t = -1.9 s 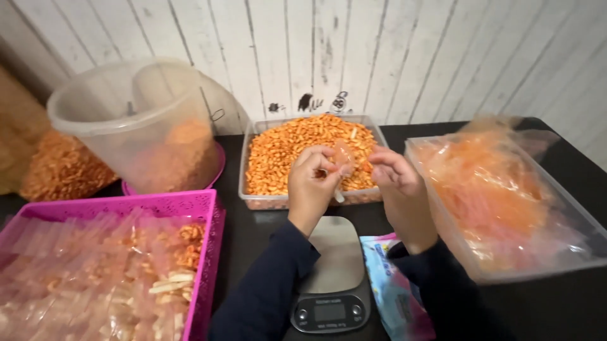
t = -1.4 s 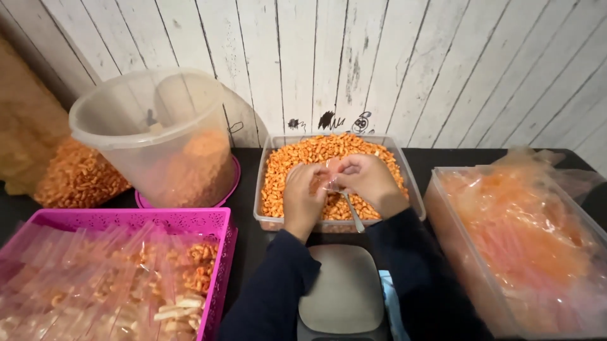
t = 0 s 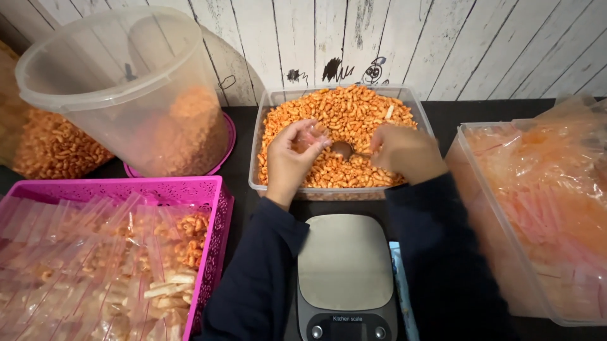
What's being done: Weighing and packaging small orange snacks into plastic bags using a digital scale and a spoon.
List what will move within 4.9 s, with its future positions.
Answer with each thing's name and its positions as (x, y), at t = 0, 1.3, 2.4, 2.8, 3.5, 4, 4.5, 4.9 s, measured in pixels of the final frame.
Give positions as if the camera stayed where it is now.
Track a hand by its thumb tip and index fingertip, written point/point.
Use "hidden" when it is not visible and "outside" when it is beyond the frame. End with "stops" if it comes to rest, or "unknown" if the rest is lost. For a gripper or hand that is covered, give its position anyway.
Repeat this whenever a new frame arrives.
metal spoon: (358, 153) (342, 118) (369, 134) (378, 110) (372, 100) (365, 133) (380, 110) (332, 122)
left hand: (334, 144)/(318, 121) (337, 150)/(317, 126) (326, 141)/(310, 130) (328, 145)/(313, 130) (324, 140)/(308, 119) (327, 142)/(306, 117) (325, 146)/(308, 117) (332, 144)/(310, 112)
right hand: (362, 157)/(374, 146) (362, 99)/(353, 106) (386, 119)/(375, 123) (412, 93)/(402, 99) (407, 78)/(391, 84) (384, 119)/(372, 122) (421, 92)/(408, 97) (348, 110)/(335, 112)

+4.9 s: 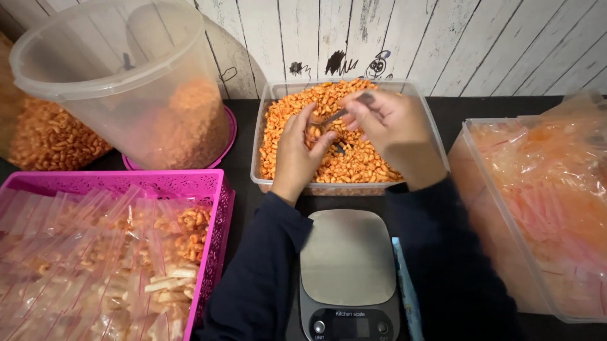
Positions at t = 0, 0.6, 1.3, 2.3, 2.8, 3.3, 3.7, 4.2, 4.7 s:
metal spoon: (338, 114) (363, 139) (357, 168) stops
small clear zip bag: (313, 135) (314, 135) (357, 199) (345, 253) (341, 249) (186, 275) (184, 214) (191, 215) (191, 215)
left hand: (336, 136)/(315, 103) (308, 117)/(320, 109) (361, 187)/(364, 174) (324, 224)/(314, 230) (339, 253)/(330, 236) (179, 283)/(174, 271) (159, 226)/(162, 229) (169, 220)/(165, 218) (411, 207)/(386, 181)
right hand: (355, 101)/(342, 103) (367, 136)/(362, 128) (376, 183)/(372, 173) (387, 230)/(385, 210) (356, 237)/(351, 229) (199, 252)/(191, 245) (178, 199)/(182, 196) (197, 185)/(191, 177) (435, 212)/(428, 200)

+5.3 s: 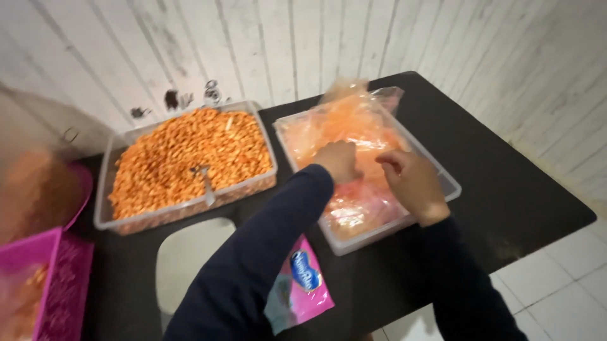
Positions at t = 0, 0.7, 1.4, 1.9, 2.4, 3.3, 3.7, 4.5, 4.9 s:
metal spoon: (205, 182) (205, 182) (205, 182) (205, 182) (199, 174) (192, 124) (202, 150) (195, 135) (173, 148)
small clear zip bag: hidden (377, 154) (229, 164) (157, 170) (140, 170) (132, 172) (134, 171) (151, 168) (151, 171)
left hand: (365, 175)/(352, 150) (377, 158)/(376, 141) (234, 166)/(220, 173) (188, 185)/(140, 134) (166, 166)/(140, 152) (160, 163)/(137, 153) (160, 164)/(137, 153) (179, 174)/(147, 149) (176, 171)/(150, 150)
right hand: (383, 165)/(377, 158) (382, 154)/(381, 150) (256, 164)/(248, 160) (163, 162)/(148, 158) (203, 171)/(216, 163) (203, 123)/(204, 118) (207, 133)/(208, 140) (215, 108)/(209, 124) (186, 137)/(180, 139)

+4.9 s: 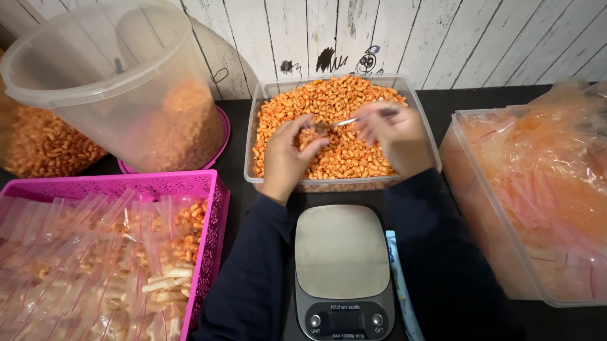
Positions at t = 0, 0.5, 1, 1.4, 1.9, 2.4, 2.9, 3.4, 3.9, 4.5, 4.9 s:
metal spoon: (349, 121) (361, 131) (372, 124) (366, 112) (360, 130) (369, 127) (355, 113) (350, 144) (343, 167) stops
small clear zip bag: (307, 137) (305, 136) (302, 134) (309, 137) (302, 134) (304, 135) (306, 134) (293, 131) (313, 161) (341, 256) (337, 255)
left hand: (331, 145)/(314, 115) (330, 142)/(308, 114) (327, 138)/(302, 109) (335, 147)/(312, 112) (326, 138)/(304, 111) (330, 141)/(305, 110) (332, 145)/(308, 111) (313, 129)/(294, 104) (300, 134)/(321, 122) (345, 234)/(342, 212) (321, 222)/(305, 199)
right hand: (367, 111)/(357, 112) (376, 109)/(369, 123) (394, 103)/(384, 116) (393, 93)/(380, 105) (374, 110)/(371, 122) (391, 107)/(380, 119) (378, 97)/(366, 109) (350, 143)/(351, 140) (361, 159)/(362, 136) (352, 236)/(350, 225) (377, 217)/(378, 201)

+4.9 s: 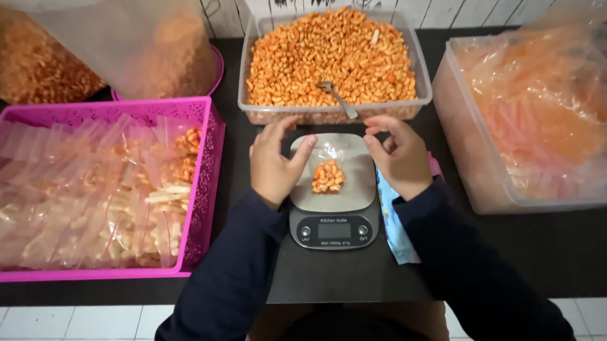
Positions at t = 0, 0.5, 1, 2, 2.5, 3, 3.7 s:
small clear zip bag: (328, 170) (328, 172) (277, 177) outside outside outside hidden
left hand: (313, 140)/(299, 117) (325, 149)/(316, 148) (278, 168)/(271, 158) outside outside (359, 147)/(344, 103) (524, 125)/(532, 115)
right hand: (367, 137)/(369, 121) (345, 154)/(349, 134) (289, 155)/(280, 145) outside (13, 162)/(10, 146) (373, 100)/(369, 84) (568, 139)/(554, 129)

